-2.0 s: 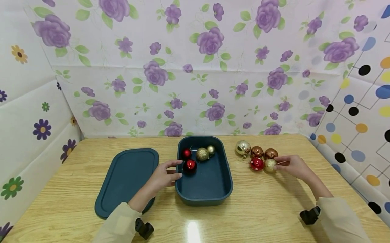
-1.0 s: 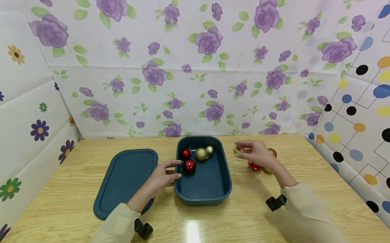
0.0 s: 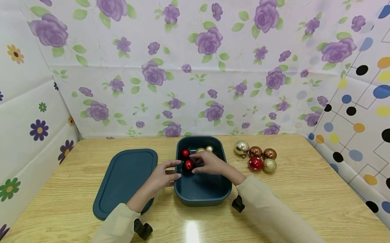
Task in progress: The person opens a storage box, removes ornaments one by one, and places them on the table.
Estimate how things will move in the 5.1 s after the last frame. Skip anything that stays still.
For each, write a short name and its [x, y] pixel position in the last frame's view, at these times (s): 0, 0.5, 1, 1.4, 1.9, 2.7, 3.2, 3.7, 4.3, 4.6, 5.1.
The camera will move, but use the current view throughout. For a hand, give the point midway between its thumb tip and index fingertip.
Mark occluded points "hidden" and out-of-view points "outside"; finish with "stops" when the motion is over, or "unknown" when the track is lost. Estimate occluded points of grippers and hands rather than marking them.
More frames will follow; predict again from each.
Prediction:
large shiny red ornament: [189, 165] [190, 165] [189, 165] [194, 164] [214, 157] [256, 165] [263, 173] stops
right hand: [189, 163] [186, 163] [187, 163] [193, 161] [213, 156] [254, 164] [261, 171] [261, 172] [262, 172] [263, 165] [240, 155]

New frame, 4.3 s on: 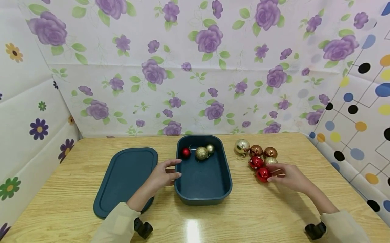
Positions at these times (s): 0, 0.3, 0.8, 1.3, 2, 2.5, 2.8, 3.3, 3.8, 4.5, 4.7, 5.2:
gold glitter ornament: [201, 154] [201, 154] [201, 154] [201, 154] [201, 154] [200, 154] [200, 154] [209, 152] [241, 151] [277, 166] [280, 171] [278, 176]
right hand: [262, 171] [263, 164] [240, 154] [212, 149] [196, 151] [196, 151] [196, 151] [205, 151] [239, 148] [274, 161] [276, 165] [274, 168]

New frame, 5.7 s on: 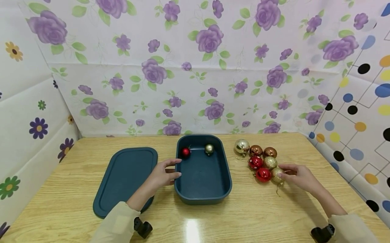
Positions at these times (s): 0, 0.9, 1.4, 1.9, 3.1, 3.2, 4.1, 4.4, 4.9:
small red ornament: [185, 153] [185, 153] [185, 153] [185, 153] [186, 164] [186, 167] [231, 156] [258, 151] [284, 155]
right hand: [273, 168] [255, 154] [223, 147] [199, 149] [182, 162] [182, 166] [226, 154] [253, 149] [278, 152]

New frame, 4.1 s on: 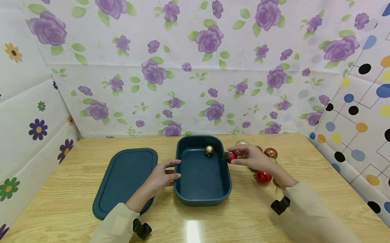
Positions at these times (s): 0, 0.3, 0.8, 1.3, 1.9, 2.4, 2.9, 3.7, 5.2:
small red ornament: [231, 157] [258, 152] [284, 156] [287, 163] [285, 162] [282, 158] stops
right hand: [226, 155] [253, 150] [279, 153] [281, 160] [282, 160] [283, 153] [252, 142] [208, 145] [204, 148]

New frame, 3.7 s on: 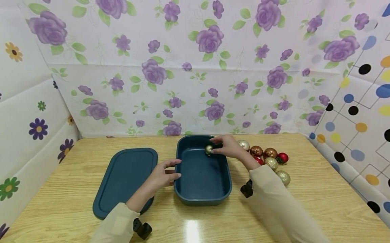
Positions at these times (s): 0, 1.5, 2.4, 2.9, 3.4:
small gold ornament: [209, 150] [209, 150] [250, 146] [286, 159] [293, 170]
right hand: [208, 145] [204, 148] [247, 144] [282, 156] [288, 166]

